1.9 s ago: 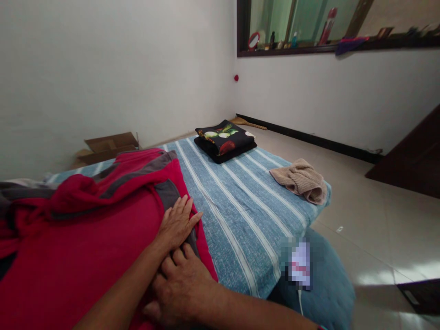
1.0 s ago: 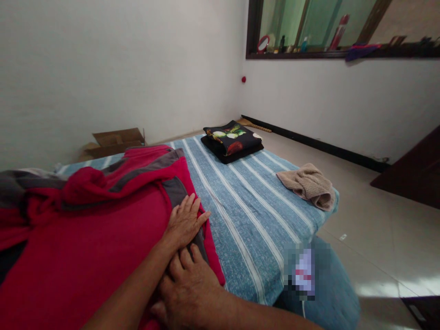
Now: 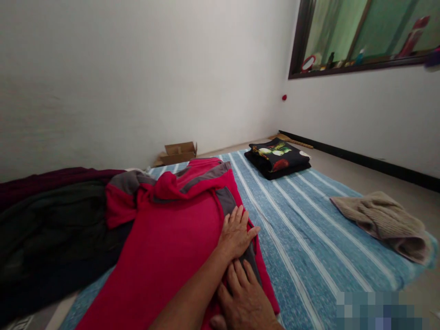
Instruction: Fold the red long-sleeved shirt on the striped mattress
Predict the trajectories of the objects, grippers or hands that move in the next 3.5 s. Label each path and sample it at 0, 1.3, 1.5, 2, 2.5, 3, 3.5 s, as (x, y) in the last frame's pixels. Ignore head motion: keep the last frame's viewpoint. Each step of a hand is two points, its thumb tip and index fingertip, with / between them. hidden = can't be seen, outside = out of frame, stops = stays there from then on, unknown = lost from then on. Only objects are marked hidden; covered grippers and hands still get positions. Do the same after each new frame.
red long-sleeved shirt with gray panels: (189, 237) (182, 228) (179, 226) (178, 226) (177, 224) (180, 224) (181, 226)
left hand: (258, 228)/(248, 212) (158, 221)/(157, 228) (143, 217)/(141, 223) (127, 206)/(123, 207) (112, 217)/(110, 214) (114, 219)/(111, 224) (106, 227)/(89, 241)
right hand: (208, 325)/(211, 273) (211, 186)/(211, 190) (212, 185)/(212, 188) (214, 184)/(212, 184) (215, 179)/(213, 178) (208, 179)/(204, 174) (201, 183)/(203, 182)

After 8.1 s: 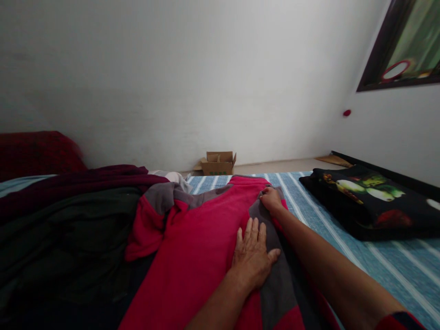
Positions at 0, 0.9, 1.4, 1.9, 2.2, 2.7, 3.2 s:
red long-sleeved shirt with gray panels: (220, 257) (223, 267) (219, 285) (219, 312) (217, 320) (214, 316) (214, 298)
left hand: (278, 251)/(264, 225) (285, 254)/(265, 221) outside/(288, 276) outside outside outside outside
right hand: (261, 197)/(259, 191) (253, 209)/(254, 212) (250, 234)/(250, 224) (251, 239)/(254, 220) (244, 261)/(247, 233) (246, 269)/(249, 240) (245, 272)/(249, 242)

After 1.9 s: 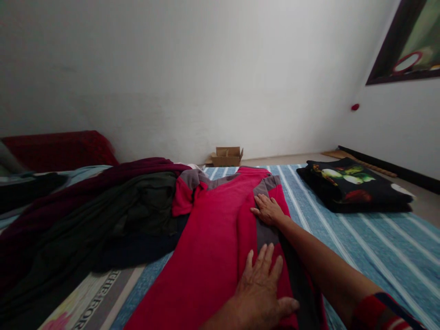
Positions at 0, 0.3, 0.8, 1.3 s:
left hand: (301, 309)/(283, 259) (303, 314)/(285, 258) (286, 303)/(275, 266) (207, 286)/(207, 257)
right hand: (251, 208)/(255, 197) (246, 219)/(249, 204) (247, 224)/(250, 210) (247, 226)/(250, 211)

